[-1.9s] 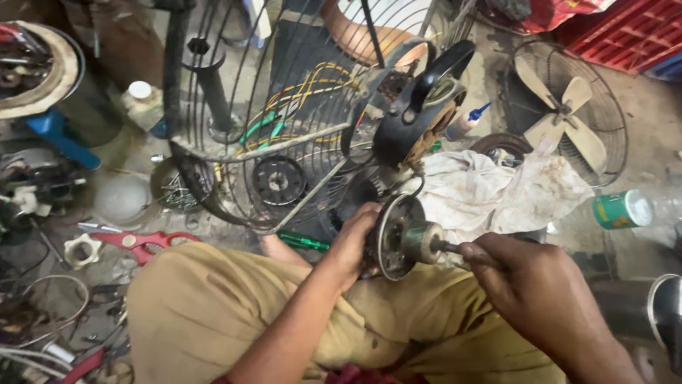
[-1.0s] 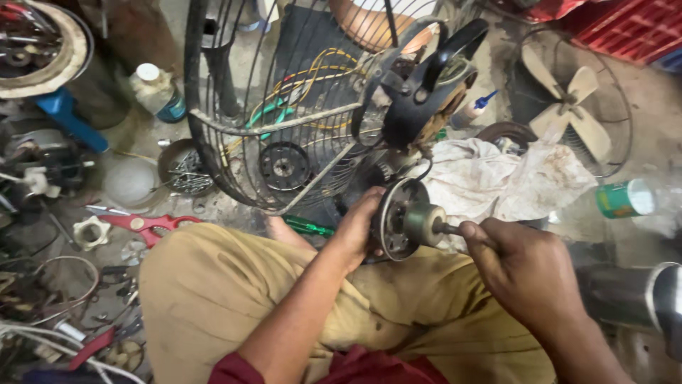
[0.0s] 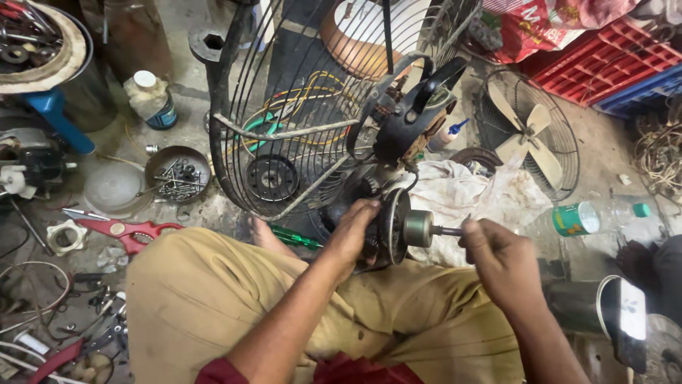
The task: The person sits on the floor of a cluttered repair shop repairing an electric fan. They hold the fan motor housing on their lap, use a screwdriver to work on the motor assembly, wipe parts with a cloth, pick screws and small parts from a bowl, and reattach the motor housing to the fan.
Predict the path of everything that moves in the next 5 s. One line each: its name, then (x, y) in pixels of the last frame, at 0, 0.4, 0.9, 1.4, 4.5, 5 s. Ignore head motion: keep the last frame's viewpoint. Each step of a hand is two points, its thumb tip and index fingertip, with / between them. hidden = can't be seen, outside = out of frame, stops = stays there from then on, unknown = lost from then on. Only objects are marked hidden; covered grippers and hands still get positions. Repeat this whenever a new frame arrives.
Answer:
left hand: (372, 204)/(382, 210) (373, 205)/(382, 210) (370, 207)/(384, 207) (369, 208)/(387, 217) outside outside
right hand: (469, 227)/(465, 245) (458, 238)/(458, 227) (489, 220)/(461, 212) (433, 239)/(435, 210) unknown

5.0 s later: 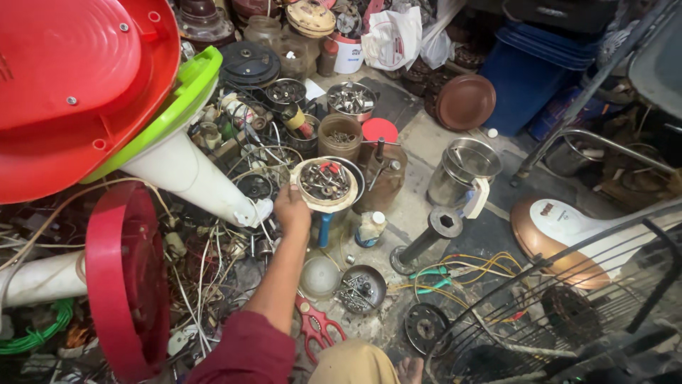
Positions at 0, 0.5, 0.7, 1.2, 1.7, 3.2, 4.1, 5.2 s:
cream bowl of screws and small parts: (325, 183) (333, 307) outside outside outside outside stops
left hand: (293, 179)/(299, 174) (280, 292)/(295, 280) (287, 381)/(305, 367) outside outside outside outside outside

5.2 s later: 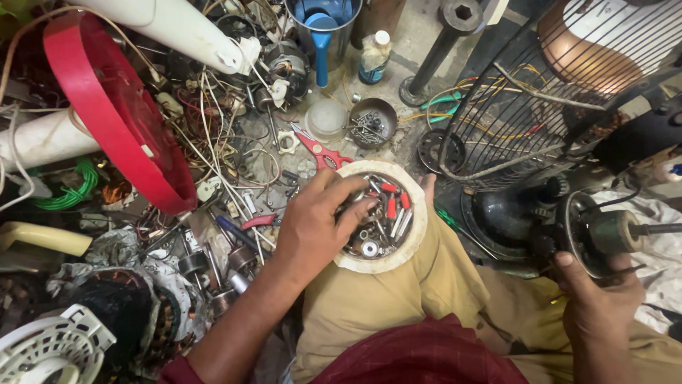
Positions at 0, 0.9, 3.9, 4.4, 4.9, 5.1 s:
left hand: (371, 206)/(363, 184) (347, 231)/(343, 197) (316, 128)/(324, 132) outside (270, 117)/(271, 101) (263, 180)/(270, 163)

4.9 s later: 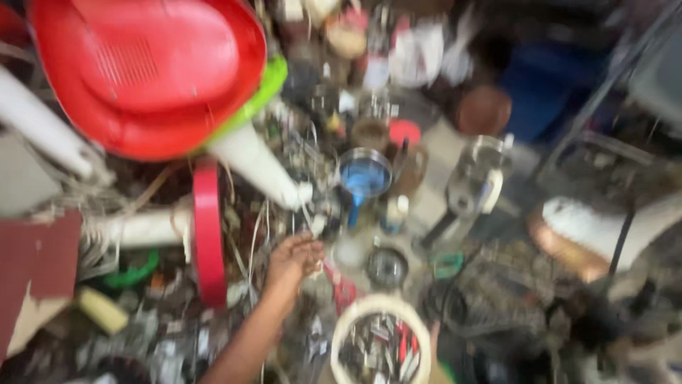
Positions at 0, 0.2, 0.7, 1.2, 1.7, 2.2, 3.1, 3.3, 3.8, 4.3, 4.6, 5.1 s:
left hand: (307, 249)/(310, 236) (290, 300)/(300, 287) (354, 371)/(353, 341) (373, 337)/(384, 320) (317, 327)/(317, 313) outside/(349, 373) outside/(368, 344) (377, 382)/(373, 337) (378, 338)/(369, 330) (343, 338)/(352, 328) outside/(351, 366) (374, 362)/(361, 349)
right hand: (539, 358)/(550, 349) outside outside outside outside outside outside outside outside outside outside outside

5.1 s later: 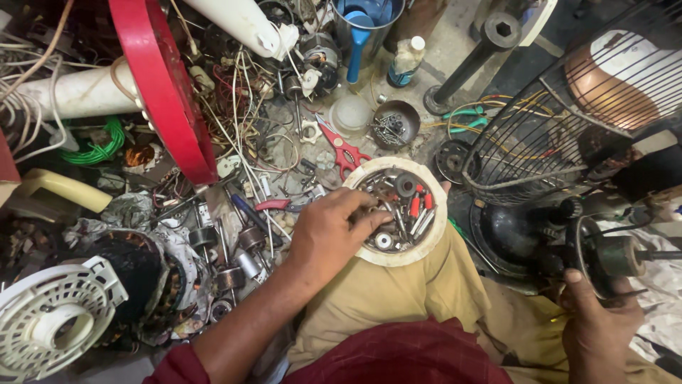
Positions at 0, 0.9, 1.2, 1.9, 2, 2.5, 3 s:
fan motor end cover with rotor and shaft: (602, 257) (602, 257) (604, 256) (599, 258) (589, 260) (590, 270) (591, 271)
left hand: (387, 219)/(372, 207) (356, 243)/(361, 232) (374, 248)/(373, 241) (389, 224)/(388, 230) (416, 229)/(413, 231) (658, 259)/(664, 241) (634, 262)/(640, 246)
right hand: (573, 275)/(588, 268) (573, 273)/(588, 268) (573, 273)/(590, 266) (569, 277)/(591, 256) (560, 275)/(584, 257) (550, 288)/(598, 253) (555, 295)/(606, 257)

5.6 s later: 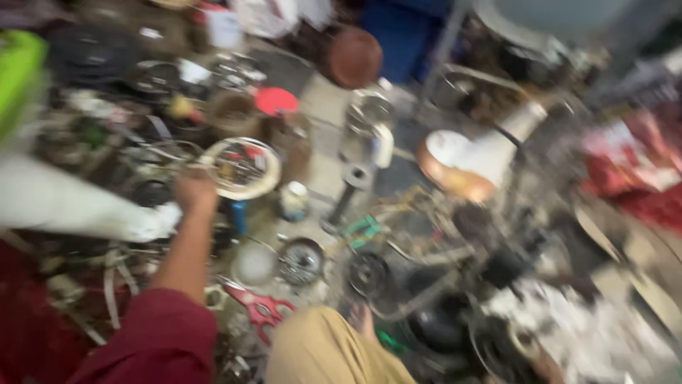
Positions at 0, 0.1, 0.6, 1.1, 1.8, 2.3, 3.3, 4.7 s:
fan motor end cover with rotor and shaft: hidden (505, 356) (501, 355) (482, 350) (473, 346) (458, 343) (454, 344) (473, 349)
thin small screwdriver: hidden hidden hidden hidden (536, 333) (517, 326) (539, 310) (527, 297)
left hand: (199, 154)/(193, 159) (187, 164)/(177, 167) (464, 315)/(480, 330) (456, 318)/(472, 328) (448, 312)/(473, 331) (435, 309)/(457, 318) (433, 310)/(452, 317) (450, 314)/(471, 324)

